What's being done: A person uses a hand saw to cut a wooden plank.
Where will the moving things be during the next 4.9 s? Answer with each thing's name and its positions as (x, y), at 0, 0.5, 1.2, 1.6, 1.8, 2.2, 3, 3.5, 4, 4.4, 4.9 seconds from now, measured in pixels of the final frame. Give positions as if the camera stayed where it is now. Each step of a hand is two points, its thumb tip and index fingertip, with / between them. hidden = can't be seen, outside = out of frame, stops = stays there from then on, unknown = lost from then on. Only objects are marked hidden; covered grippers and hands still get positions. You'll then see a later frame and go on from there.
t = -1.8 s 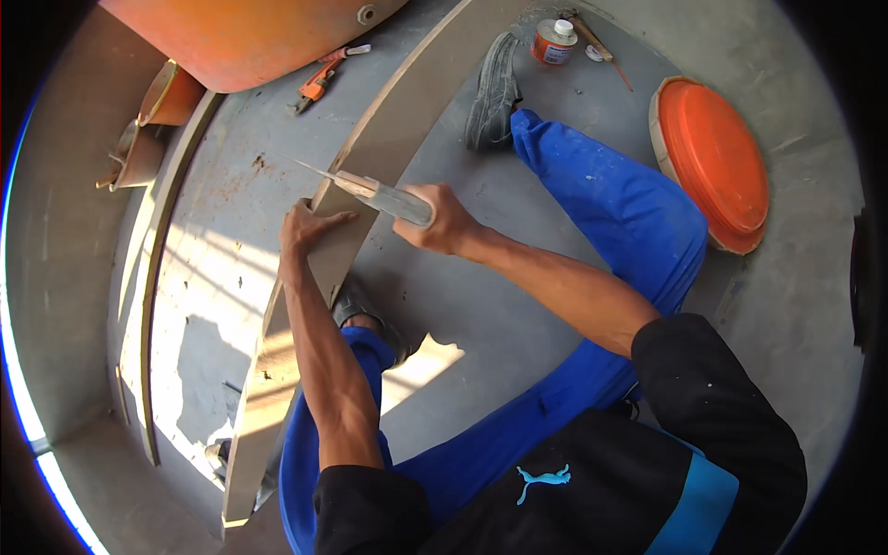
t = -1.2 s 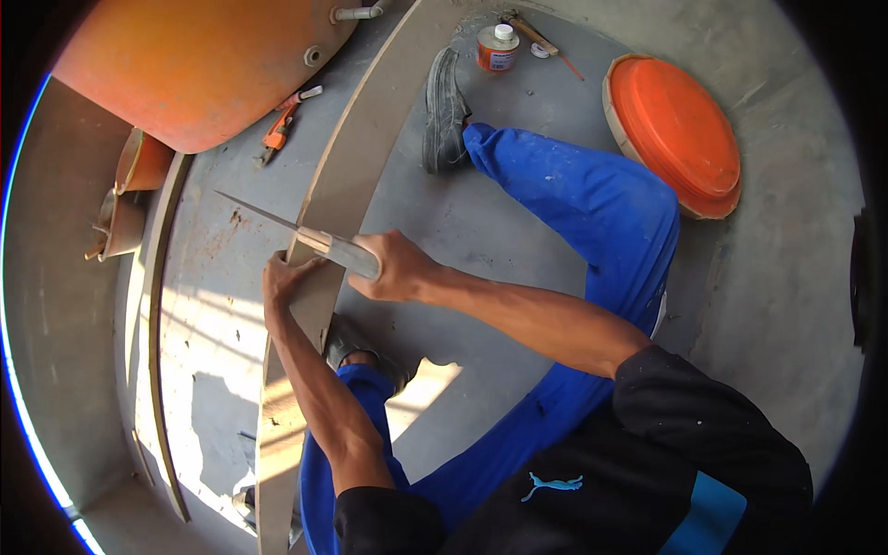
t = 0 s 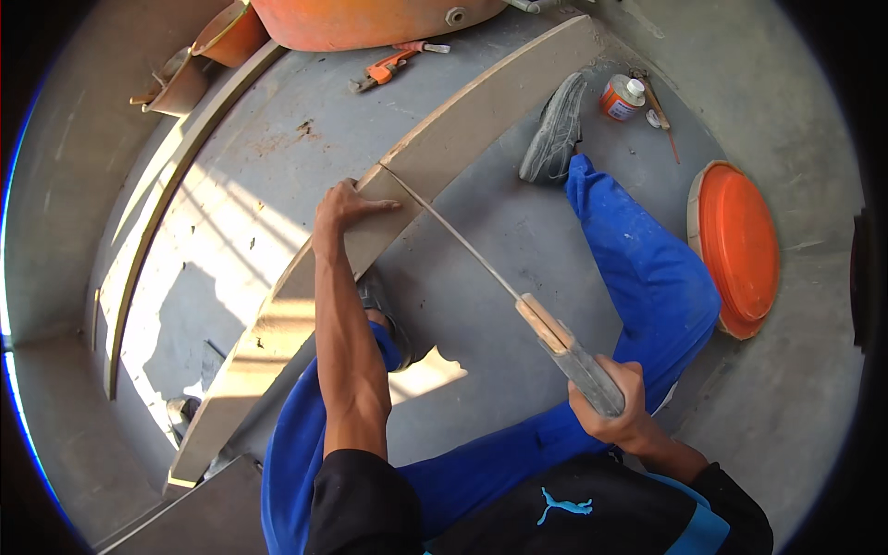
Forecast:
hand saw: (511, 291) (485, 263) (414, 187) (420, 163) (409, 175) (399, 167) (396, 170) (422, 197) (408, 182) (502, 243) (490, 239)
wide wooden plank: (364, 225) (371, 226) (378, 231) (360, 250) (350, 265) (346, 263) (343, 265) (375, 234) (340, 267) (337, 301) (330, 311)
left hand: (404, 204)/(368, 192) (409, 212)/(368, 195) (408, 207)/(373, 194) (428, 201)/(391, 185) (420, 206)/(384, 192) (414, 202)/(377, 189) (413, 204)/(376, 190) (414, 205)/(377, 189) (415, 206)/(378, 193) (392, 185)/(395, 186) (397, 187)/(395, 188)
right hand: (564, 360)/(566, 348) (538, 315)/(534, 302) (483, 251)/(494, 256) (479, 221)/(485, 229) (465, 220)/(466, 228) (456, 217)/(456, 220) (450, 217)/(451, 218) (494, 253)/(504, 263) (477, 235)/(484, 245) (564, 330)/(562, 328) (546, 319)/(547, 320)

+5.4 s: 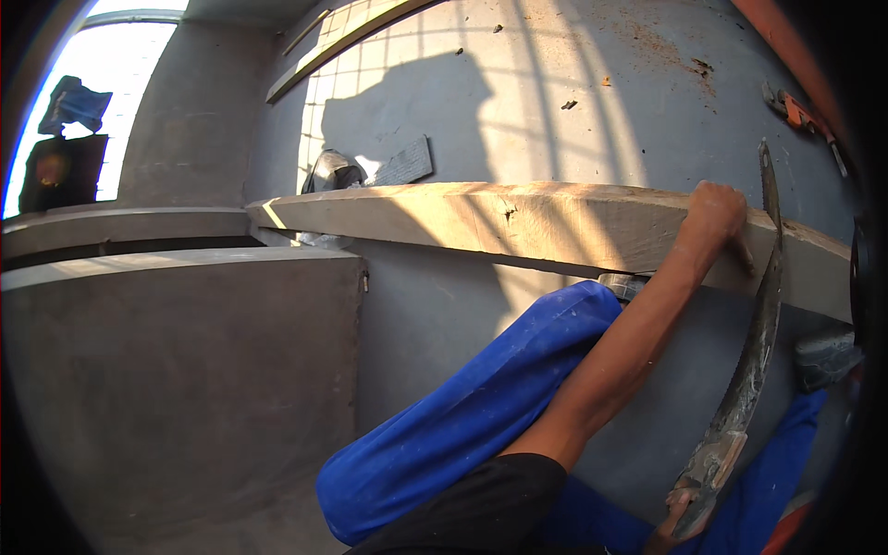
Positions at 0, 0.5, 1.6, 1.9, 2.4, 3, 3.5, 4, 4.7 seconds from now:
hand saw: (749, 372) (706, 471) (792, 301) (718, 432) (733, 449) (727, 414) (738, 415) (784, 307) (734, 438)
wide wooden plank: (583, 225) (698, 230) (702, 230) (690, 221) (707, 219) (632, 199) (643, 198) (645, 208) (704, 236)
left hand: (735, 214)/(731, 212) (737, 255)/(716, 189) (746, 244)/(734, 192) (736, 243)/(717, 195) (745, 239)/(725, 184) (745, 243)/(730, 188) (752, 247)/(735, 183) (747, 224)/(735, 201) (745, 266)/(730, 195)
right hand: (700, 482)/(698, 481) (652, 550)/outside (752, 396)/(751, 406) (681, 497)/(685, 499) (674, 512)/(672, 523) (666, 496)/(670, 498) (678, 504)/(677, 510) (748, 414)/(742, 422) (707, 494)/(713, 490)

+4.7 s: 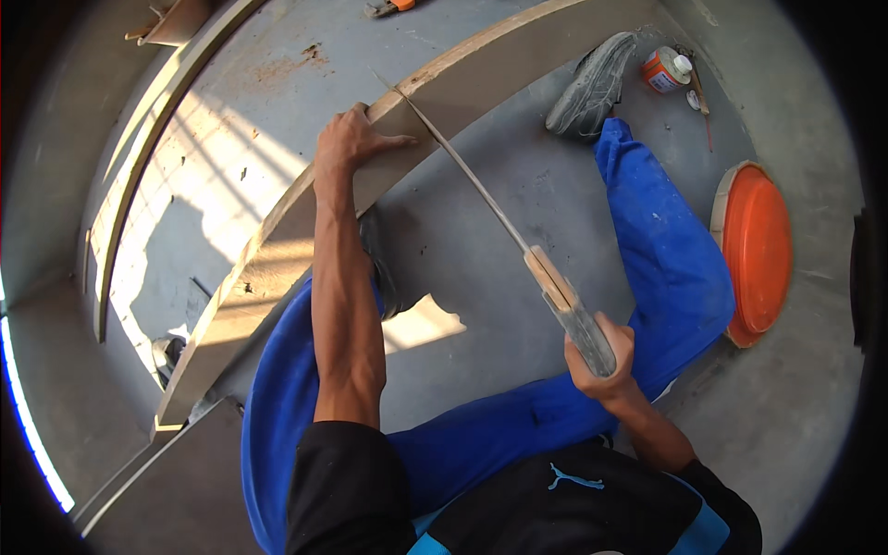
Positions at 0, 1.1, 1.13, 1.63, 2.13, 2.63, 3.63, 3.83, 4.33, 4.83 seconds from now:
hand saw: (519, 241) (412, 115) (421, 138) (455, 196) (490, 225) (515, 269) (507, 257) (409, 110) (411, 132) (392, 123)
wide wooden plank: (368, 169) (369, 166) (367, 174) (355, 176) (354, 175) (345, 180) (354, 174) (373, 166) (364, 173) (359, 173)
left hand: (412, 148)/(365, 123) (406, 140)/(365, 116) (398, 147)/(356, 124) (395, 150)/(351, 131) (391, 149)/(346, 129) (397, 149)/(353, 128) (391, 149)/(349, 131) (415, 141)/(377, 118) (396, 143)/(364, 124) (393, 144)/(356, 121)
right hand: (561, 293)/(563, 285) (480, 205)/(492, 203) (486, 232)/(495, 226) (522, 283)/(523, 266) (542, 296)/(544, 283) (557, 325)/(553, 299) (550, 318)/(546, 306) (476, 181)/(490, 186) (473, 217)/(486, 218) (446, 194)/(454, 179)

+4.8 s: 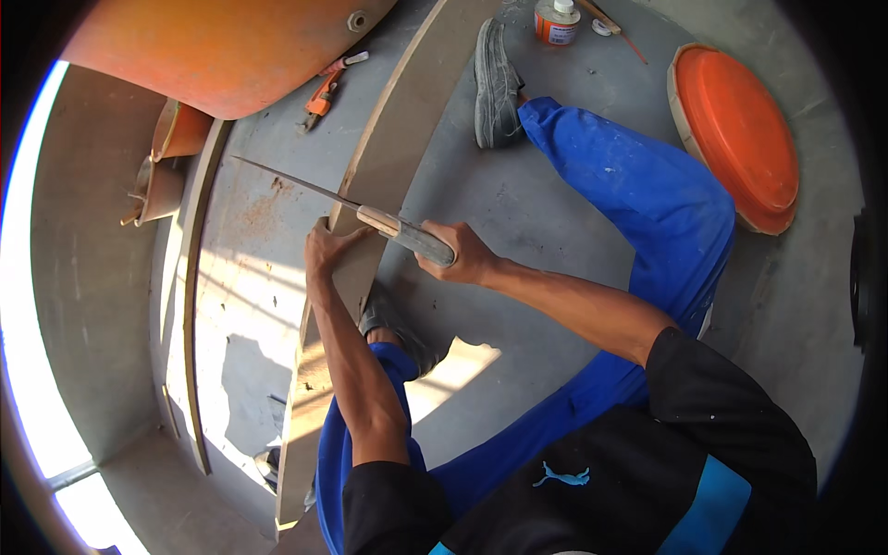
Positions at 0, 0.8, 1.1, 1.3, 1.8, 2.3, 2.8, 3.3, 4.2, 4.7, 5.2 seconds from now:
hand saw: (359, 208) (357, 185) (357, 185) (366, 178) (360, 171) (345, 204) (385, 199) (365, 195) (412, 226) (380, 212) (362, 209)
wide wooden plank: (354, 261) (355, 241) (350, 240) (356, 238) (361, 229) (349, 245) (369, 230) (360, 237) (351, 234) stops
left hand: (366, 226)/(332, 219) (369, 209)/(333, 198) (368, 211)/(335, 204) (373, 207)/(336, 197) (384, 204)/(342, 201) (363, 221)/(333, 227) (379, 216)/(348, 210) (378, 219)/(343, 210) (364, 223)/(335, 210) (367, 233)/(328, 219) (378, 226)/(335, 214)
right hand: (418, 251)/(419, 235) (663, 95)/(651, 51) (553, 266)/(540, 208) (463, 263)/(459, 209) (421, 219)/(424, 204) (408, 243)/(416, 238) (440, 241)/(445, 233) (428, 240)/(435, 235) (480, 276)/(473, 261) (445, 270)/(437, 249) (431, 259)/(434, 245)

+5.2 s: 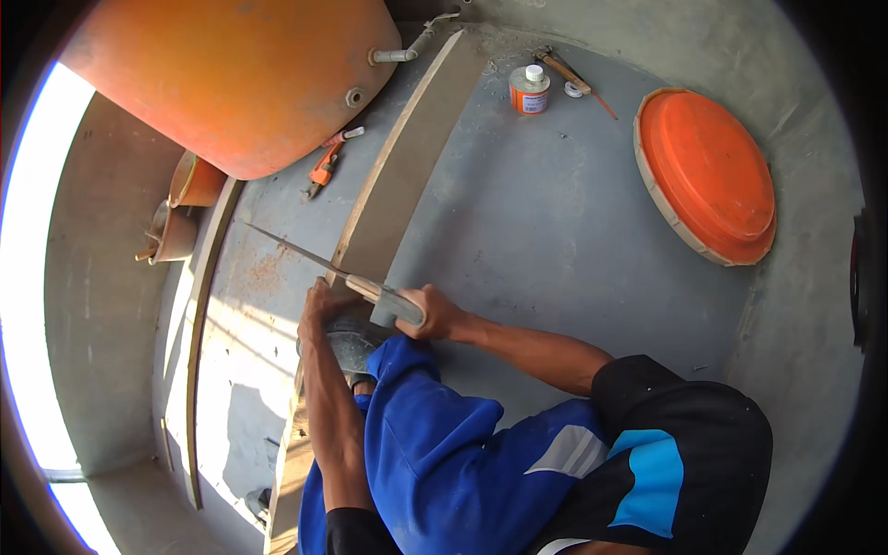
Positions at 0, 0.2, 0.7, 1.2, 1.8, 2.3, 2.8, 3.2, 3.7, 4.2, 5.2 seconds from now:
hand saw: (348, 277) (394, 303) (408, 329) (409, 325) (400, 321) (395, 315) (394, 306) (456, 330) (467, 337) (459, 338) (417, 326)
wide wooden plank: (343, 296) (341, 302) (326, 315) (331, 308) (334, 311) (339, 304) (342, 304) (344, 301) (344, 302) (340, 301) (337, 309)
left hand: (363, 293)/(325, 281) (356, 296)/(320, 289) (351, 303)/(313, 294) (353, 310)/(314, 296) (354, 306)/(317, 289) (358, 303)/(320, 288) (368, 301)/(331, 282) (355, 309)/(319, 291) stops
right hand: (406, 322)/(409, 310) (461, 350)/(452, 334) (475, 363)/(469, 349) (464, 363)/(455, 346) (458, 355)/(455, 341) (454, 344)/(454, 333) (461, 341)/(461, 329) (505, 365)/(491, 350) (518, 373)/(499, 358) (510, 369)/(494, 356) (479, 351)/(471, 341)

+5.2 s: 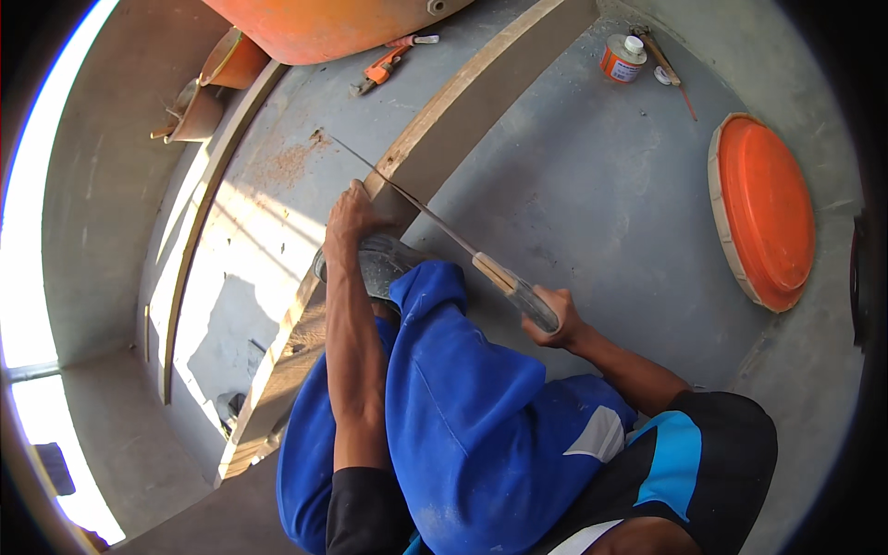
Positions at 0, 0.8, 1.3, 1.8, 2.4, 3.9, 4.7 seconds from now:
hand saw: (466, 248) (489, 258) (499, 272) (514, 286) (483, 262) (493, 267) (405, 189)
left hand: (402, 216)/(366, 189) (394, 217)/(358, 189) (396, 212)/(359, 185) (394, 216)/(360, 188) (390, 217)/(358, 190) (377, 221)/(347, 195) (394, 213)/(365, 188)
right hand: (522, 295)/(517, 281) (540, 317)/(538, 302) (560, 348)/(568, 337) (574, 365)/(579, 355) (532, 311)/(536, 305) (541, 328)/(535, 306) (467, 252)/(477, 248)

